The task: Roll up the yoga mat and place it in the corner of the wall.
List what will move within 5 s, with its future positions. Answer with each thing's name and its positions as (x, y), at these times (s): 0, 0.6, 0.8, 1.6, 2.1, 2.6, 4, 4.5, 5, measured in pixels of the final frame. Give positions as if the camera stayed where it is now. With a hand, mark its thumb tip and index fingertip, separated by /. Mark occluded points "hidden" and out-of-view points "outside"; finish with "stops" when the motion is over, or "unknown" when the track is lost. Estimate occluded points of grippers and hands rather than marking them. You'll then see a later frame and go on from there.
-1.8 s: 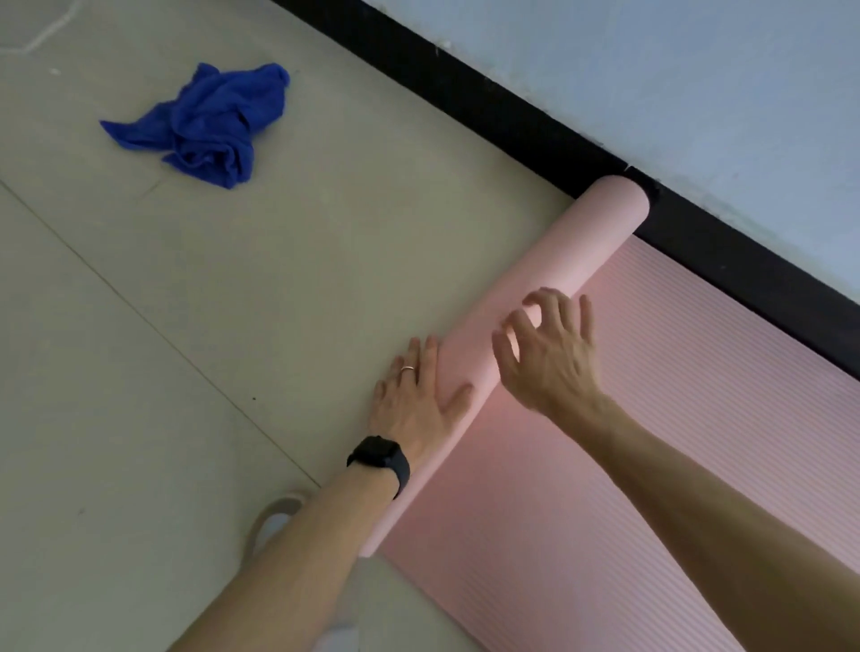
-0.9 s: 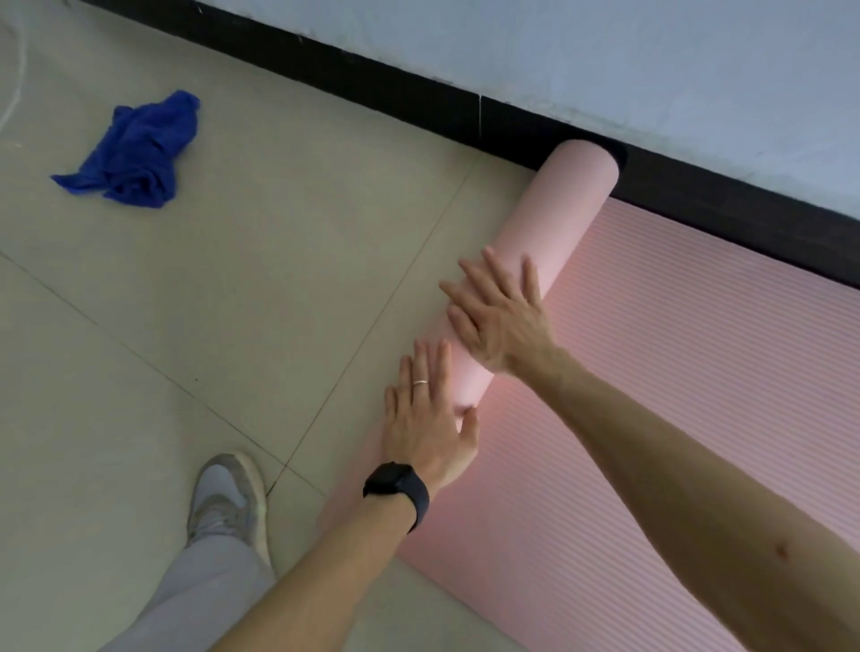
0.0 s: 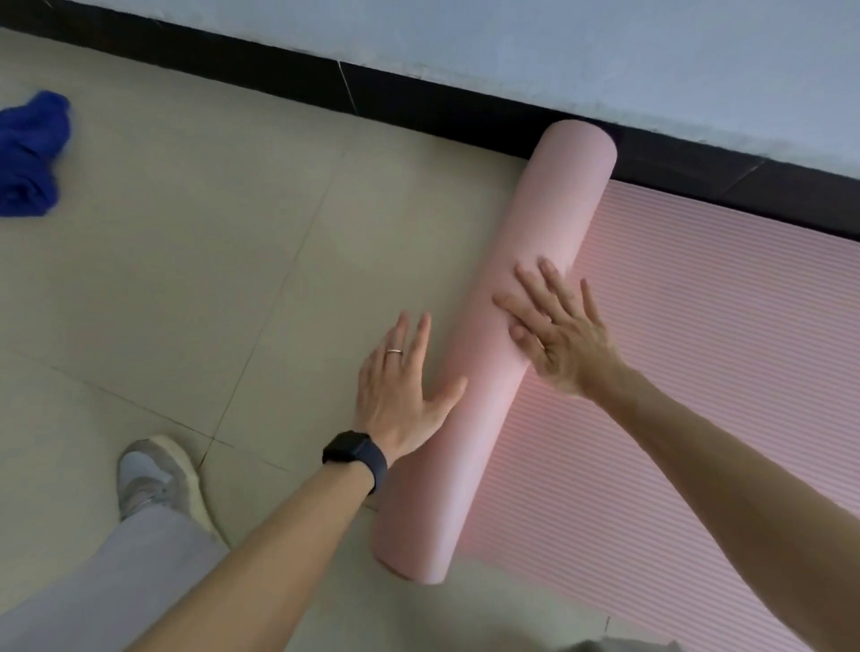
pink yoga mat: (504, 350) (636, 415) (682, 433) (840, 522) outside outside outside outside outside
left hand: (457, 374)/(425, 312) (604, 417)/(632, 364) (692, 450)/(721, 410) (793, 549)/(803, 509) outside outside outside outside outside
right hand: (516, 324)/(498, 290) (681, 383)/(684, 337) (756, 462)/(774, 429) outside/(826, 596) outside outside outside outside outside

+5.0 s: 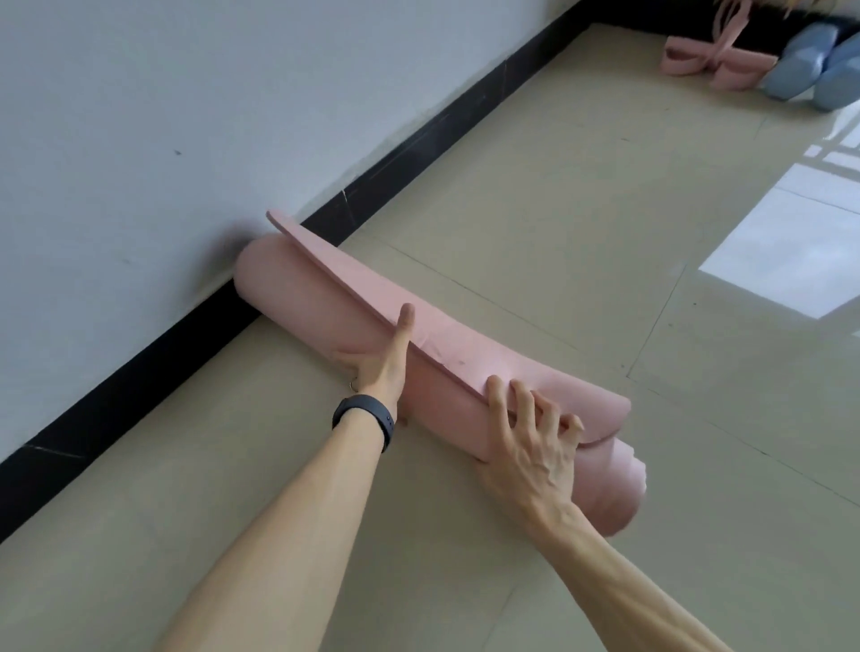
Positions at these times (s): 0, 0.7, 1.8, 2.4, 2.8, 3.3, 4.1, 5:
pink yoga mat: (437, 376) outside hidden hidden hidden hidden hidden hidden
left hand: (405, 300)/(354, 351) (169, 593)/(31, 564) unknown
right hand: (501, 464)/(502, 392) (91, 596)/(226, 527) unknown

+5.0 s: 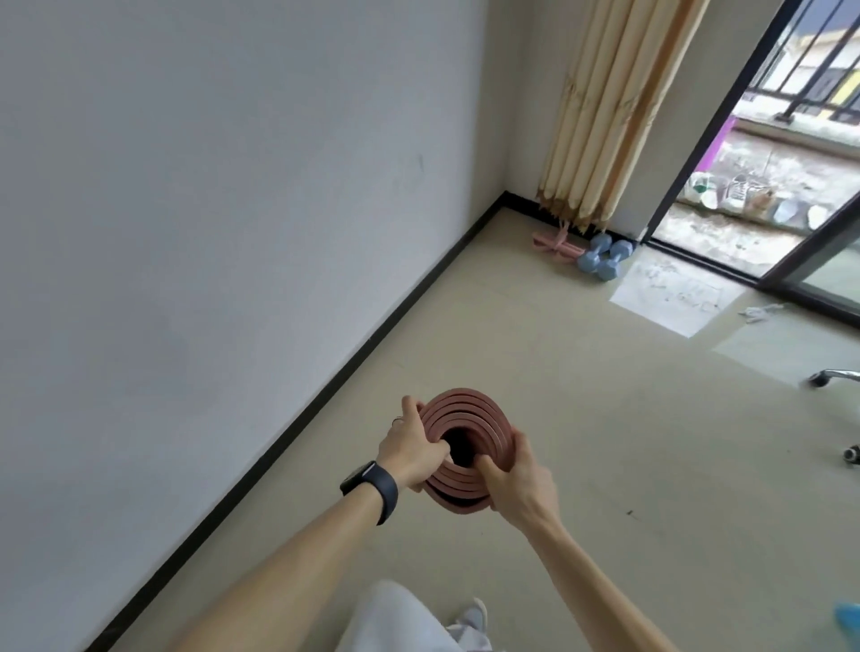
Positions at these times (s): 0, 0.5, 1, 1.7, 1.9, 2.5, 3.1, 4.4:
pink yoga mat: (465, 450) (546, 295) (585, 192) (579, 123) (569, 108) (537, 112) (522, 125) (565, 11)
left hand: (445, 443)/(426, 406) (531, 283)/(527, 252) (580, 181)/(567, 166) (573, 114)/(554, 108) (563, 99)/(545, 95) (530, 92)/(523, 85) (502, 98)/(509, 77) (535, 13)/(524, 1)
right hand: (483, 457)/(499, 425) (560, 295)/(572, 281) (595, 185)/(604, 174) (590, 112)/(593, 106) (579, 98)/(581, 92) (543, 102)/(546, 102) (533, 117)/(537, 115) outside

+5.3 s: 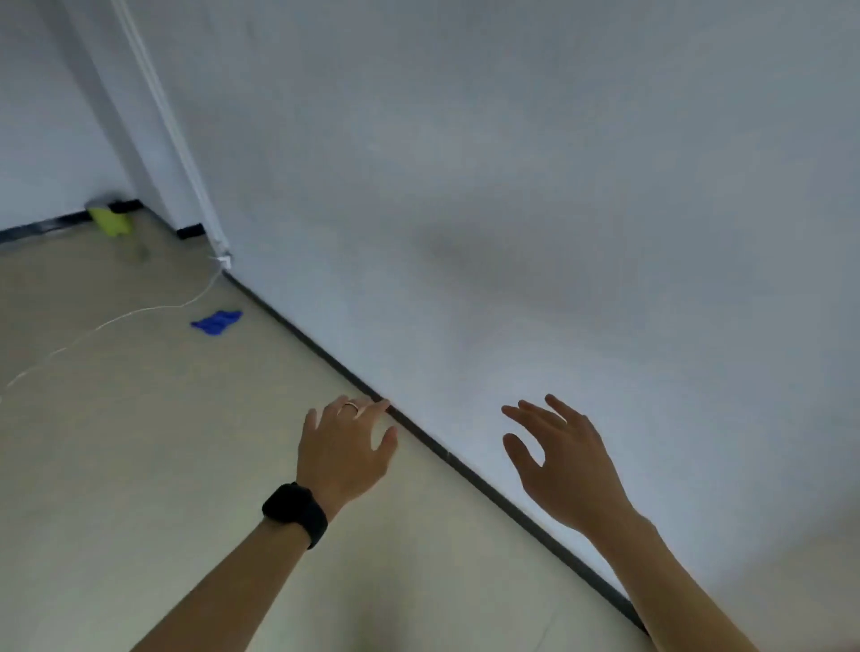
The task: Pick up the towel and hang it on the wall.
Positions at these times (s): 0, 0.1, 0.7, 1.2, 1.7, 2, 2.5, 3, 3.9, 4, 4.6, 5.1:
blue towel: (216, 321) (216, 321) (216, 321) (216, 321) (216, 321) (216, 321) (216, 321) (216, 321) (216, 321) (216, 321) (197, 328) (132, 268)
left hand: (393, 426)/(387, 401) (293, 433)/(289, 404) outside outside outside outside outside (15, 230)/(21, 233) (127, 298)/(133, 301) (136, 312)/(142, 314) (149, 336)/(161, 331) (122, 258)/(133, 259)
right hand: (509, 434)/(504, 402) (410, 423)/(405, 393) outside outside outside outside (5, 227)/(14, 225) (58, 227)/(67, 229) (144, 298)/(152, 301) (155, 310)/(164, 312) (179, 329)/(184, 327) (127, 257)/(131, 253)

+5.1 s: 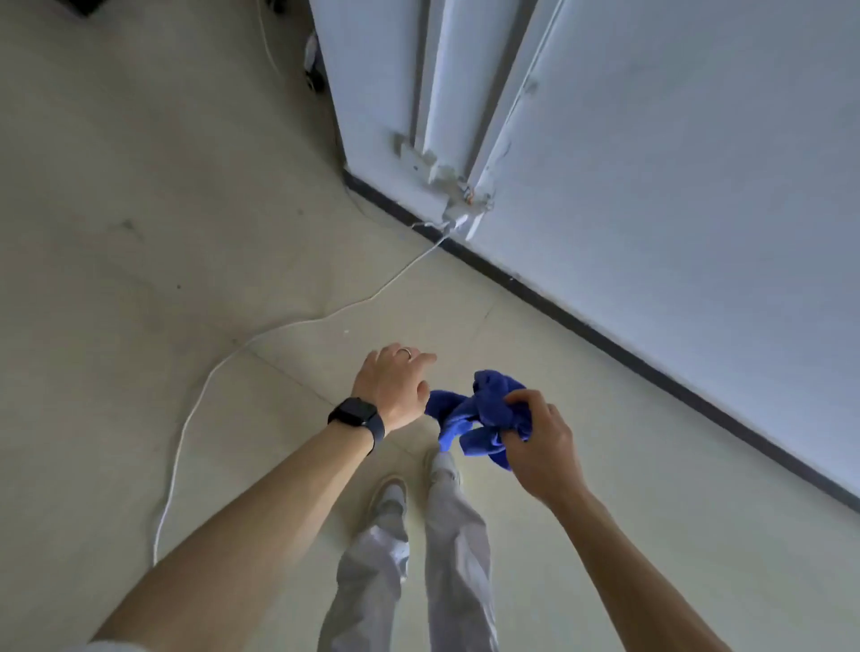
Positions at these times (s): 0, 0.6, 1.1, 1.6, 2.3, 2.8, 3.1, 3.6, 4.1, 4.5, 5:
blue towel: (481, 417) outside hidden hidden hidden hidden hidden hidden outside outside outside
left hand: (420, 380)/(431, 353) outside unknown

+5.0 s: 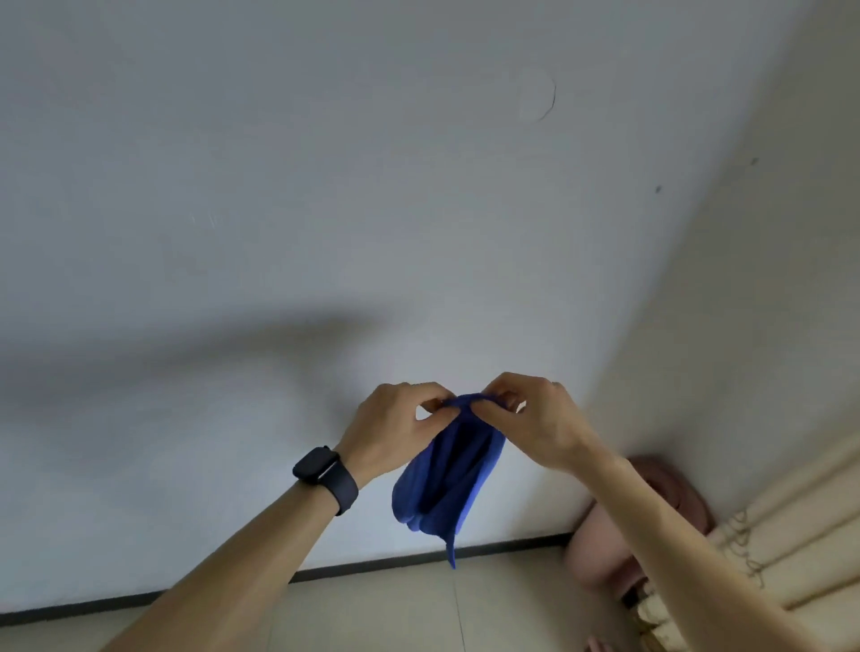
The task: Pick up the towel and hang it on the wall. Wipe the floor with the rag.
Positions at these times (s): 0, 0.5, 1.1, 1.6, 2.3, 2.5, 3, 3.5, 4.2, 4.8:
blue towel: (447, 470) (459, 455) (493, 283) (501, 177) (514, 165) (514, 165) hidden hidden hidden hidden
left hand: (454, 404)/(457, 405) (452, 352)/(456, 359) (478, 116)/(476, 134) outside (443, 320)/(447, 300) (404, 434)/(402, 410) outside unknown
right hand: (476, 401)/(480, 408) (520, 366)/(508, 365) (572, 122)/(553, 134) outside (529, 352)/(522, 329) (511, 427)/(499, 400) outside unknown

